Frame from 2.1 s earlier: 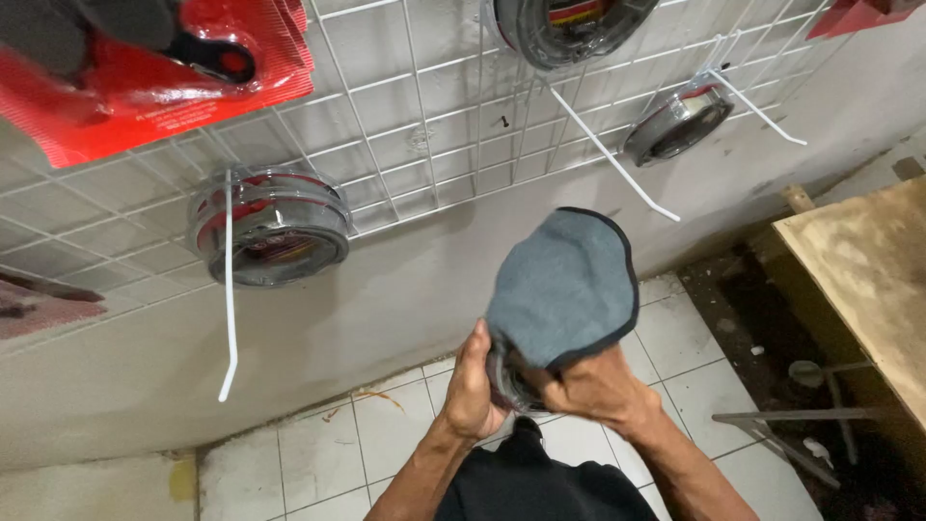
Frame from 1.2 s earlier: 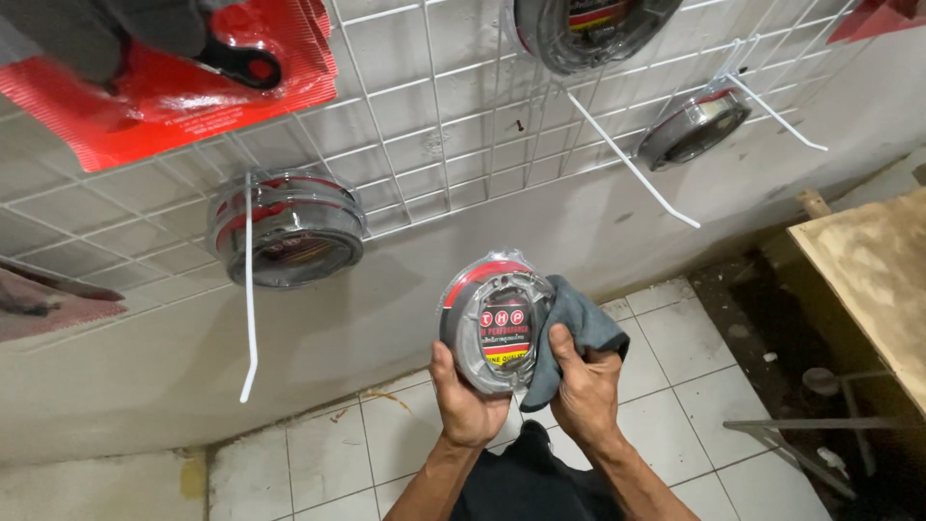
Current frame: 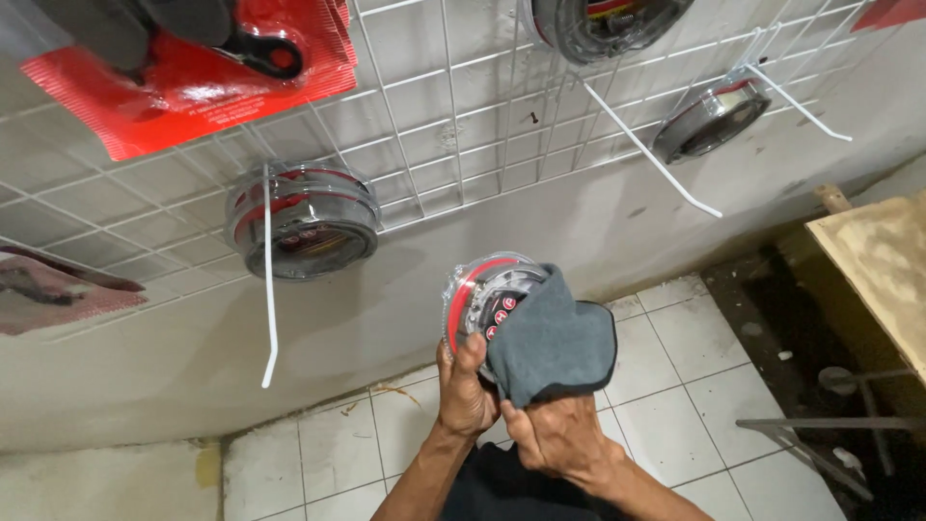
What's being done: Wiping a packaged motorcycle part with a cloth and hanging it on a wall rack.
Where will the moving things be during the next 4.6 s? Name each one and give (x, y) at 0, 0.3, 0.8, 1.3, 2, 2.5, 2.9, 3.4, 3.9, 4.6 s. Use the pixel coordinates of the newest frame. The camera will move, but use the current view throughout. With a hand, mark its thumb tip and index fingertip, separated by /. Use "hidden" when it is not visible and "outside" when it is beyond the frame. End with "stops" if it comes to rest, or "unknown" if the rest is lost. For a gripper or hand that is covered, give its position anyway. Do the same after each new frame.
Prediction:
round brake shoe pack in clear plastic: (489, 313) (504, 330) (503, 317) (549, 405) (509, 372) (502, 366) (494, 321) (490, 302) (497, 311) (501, 332)
grey and yellow cloth: (554, 344) (585, 286) (580, 340) (533, 323) (572, 296) (546, 316) (560, 362) (567, 358) (556, 354) (572, 374)
left hand: (480, 340)/(482, 292) (488, 357)/(488, 293) (460, 338)/(484, 292) (521, 408)/(554, 374) (513, 385)/(534, 353) (503, 385)/(524, 338) (495, 361)/(480, 307) (433, 310)/(459, 279) (445, 320)/(468, 290) (454, 328)/(476, 288)
right hand: (508, 408)/(501, 377) (549, 314)/(553, 342) (575, 337)/(550, 341) (540, 352)/(578, 358) (560, 372)/(543, 355) (536, 350)/(522, 327) (550, 355)/(534, 379) (612, 362)/(620, 404) (550, 343)/(544, 324) (568, 337)/(549, 330)

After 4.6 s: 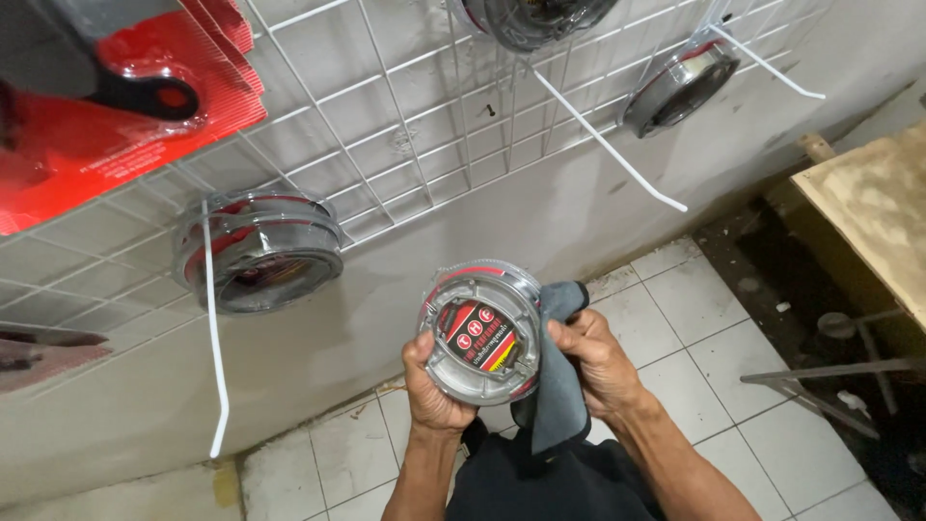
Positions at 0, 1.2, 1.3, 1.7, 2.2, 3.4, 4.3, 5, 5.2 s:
round brake shoe pack in clear plastic: (480, 333) (497, 364) (499, 364) (488, 367) (478, 352) (479, 347) (488, 398) (478, 350) (484, 359)
grey and yellow cloth: (557, 369) (565, 334) (552, 314) (526, 302) (518, 288) (542, 298) (503, 322) (518, 319) (529, 314)
left hand: (431, 335)/(452, 288) (468, 359)/(492, 332) (470, 366)/(491, 339) (470, 371)/(496, 332) (463, 357)/(486, 308) (458, 352)/(483, 309) (497, 376)/(504, 352) (482, 363)/(496, 309) (473, 356)/(491, 314)
right hand: (548, 331)/(530, 326) (558, 321)/(553, 331) (557, 317)/(554, 330) (521, 335)/(516, 331) (522, 330)/(523, 331) (529, 324)/(528, 322) (489, 361)/(490, 335) (481, 360)/(495, 298) (505, 327)/(505, 294)

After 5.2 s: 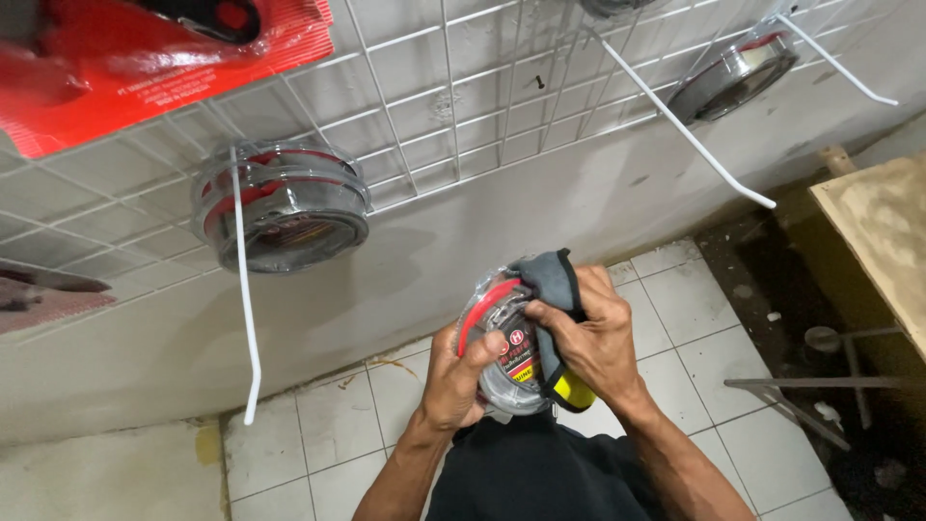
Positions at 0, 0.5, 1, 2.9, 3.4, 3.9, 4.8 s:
round brake shoe pack in clear plastic: (505, 343) (485, 293) (491, 331) (526, 329) (524, 335) (548, 324) (527, 332)
grey and yellow cloth: (556, 301) (564, 283) (532, 286) (561, 383) (560, 394) (589, 377) (632, 328)
left hand: (496, 339)/(514, 298) (489, 317)/(505, 280) (505, 336)/(517, 312) unknown
right hand: (529, 312)/(532, 279) (516, 368)/(514, 363) (516, 352)/(504, 325) (564, 335)/(542, 306) (568, 339)/(549, 308) (592, 334)/(575, 297) (672, 303)/(642, 332)

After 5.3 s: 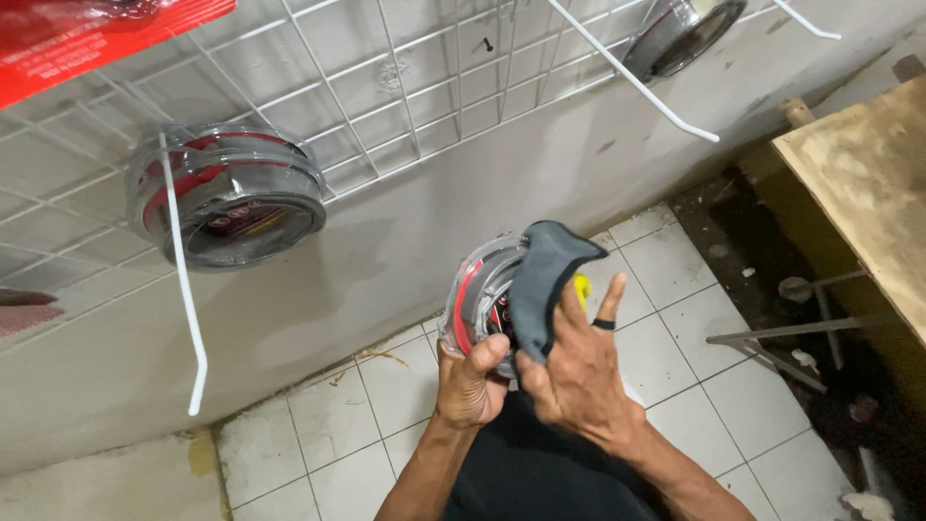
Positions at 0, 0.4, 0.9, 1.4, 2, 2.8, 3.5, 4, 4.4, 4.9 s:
round brake shoe pack in clear plastic: (489, 304) (474, 301) (477, 307) (471, 307) (473, 313) (471, 303) (481, 309) (471, 296) (473, 297) (466, 289)
grey and yellow cloth: (546, 281) (533, 281) (539, 279) (536, 288) (538, 287) (535, 300) (545, 281) (534, 288) stops
left hand: (506, 346)/(494, 270) (496, 342)/(487, 276) (487, 341)/(477, 269) (488, 346)/(476, 268) (483, 355)/(473, 276) (487, 352)/(481, 284) (493, 347)/(489, 272) (485, 339)/(479, 269) (489, 339)/(483, 275) (455, 325)/(462, 278)
right hand: (524, 355)/(512, 306) (515, 381)/(501, 359) (532, 375)/(510, 331) (519, 376)/(498, 322) (527, 388)/(501, 324) (506, 405)/(474, 354) (529, 361)/(504, 295) (512, 387)/(483, 335) (500, 367)/(476, 317) (509, 419)/(479, 368)

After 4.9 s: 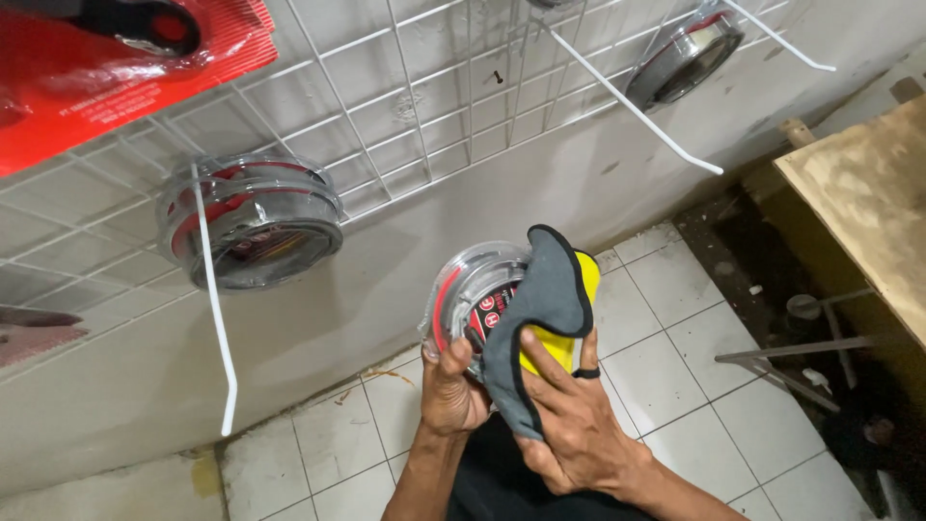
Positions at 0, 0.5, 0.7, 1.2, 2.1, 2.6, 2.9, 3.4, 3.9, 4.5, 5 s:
round brake shoe pack in clear plastic: (479, 308) (497, 322) (516, 361) (500, 324) (515, 330) (498, 327) (492, 328) (486, 333) (481, 322) (492, 318) (494, 330)
grey and yellow cloth: (544, 313) (573, 309) (543, 293) (560, 326) (587, 304) (559, 298) (559, 298) (548, 300) (537, 296) (552, 312) (546, 323)
left hand: (469, 344)/(474, 297) (477, 359)/(483, 298) (519, 392)/(531, 322) (514, 378)/(465, 295) (504, 364)/(467, 285) (507, 371)/(457, 286) (519, 381)/(470, 292) (524, 386)/(478, 292) (509, 377)/(463, 287) (493, 368)/(445, 285) (506, 383)/(453, 292)
right hand: (522, 439)/(491, 387) (561, 365)/(554, 300) (553, 346)/(537, 304) (554, 336)/(538, 310) (570, 319)/(553, 342) (536, 377)/(527, 334) (526, 390)/(516, 346) (536, 381)/(507, 341) (526, 401)/(495, 364) (542, 417)/(522, 371) (533, 385)/(525, 338)

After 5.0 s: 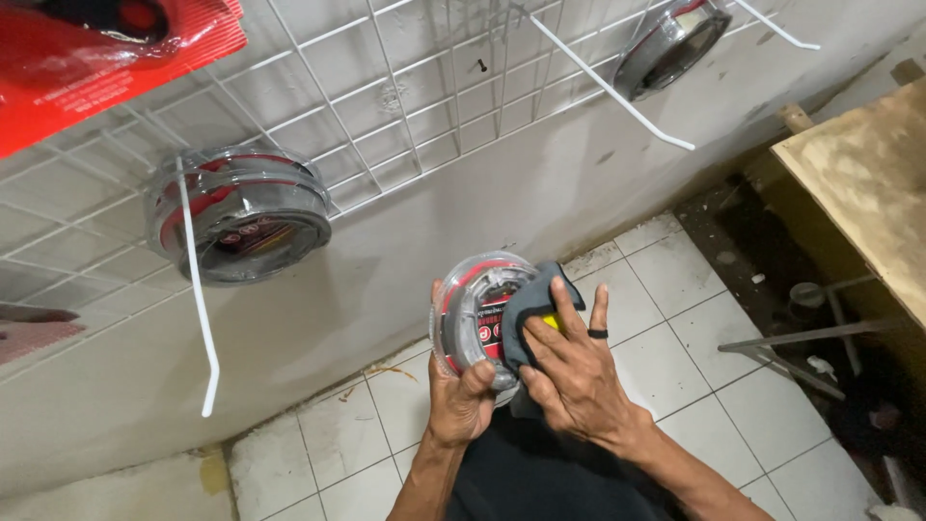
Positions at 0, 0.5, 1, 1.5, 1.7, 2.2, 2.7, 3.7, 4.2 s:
round brake shoe pack in clear plastic: (486, 318) (480, 320) (490, 323) (485, 366) (490, 348) (457, 290) (499, 328) (478, 283) (490, 304)
grey and yellow cloth: (538, 311) (540, 340) (536, 327) (525, 323) (537, 352) (525, 359) (566, 312) (538, 356) (570, 348)
left hand: (496, 370)/(446, 282) (481, 368)/(431, 287) (500, 377)/(459, 286) (515, 396)/(517, 350) (506, 390)/(480, 301) (452, 337)/(419, 267) (471, 358)/(463, 275) (463, 314)/(435, 252) (404, 328)/(459, 280)
right hand: (526, 373)/(518, 327) (544, 370)/(540, 324) (529, 369)/(518, 317) (510, 356)/(495, 337) (533, 315)/(523, 281) (537, 352)/(525, 336) (560, 291)/(553, 272) (547, 306)/(523, 297) (570, 306)/(551, 302)

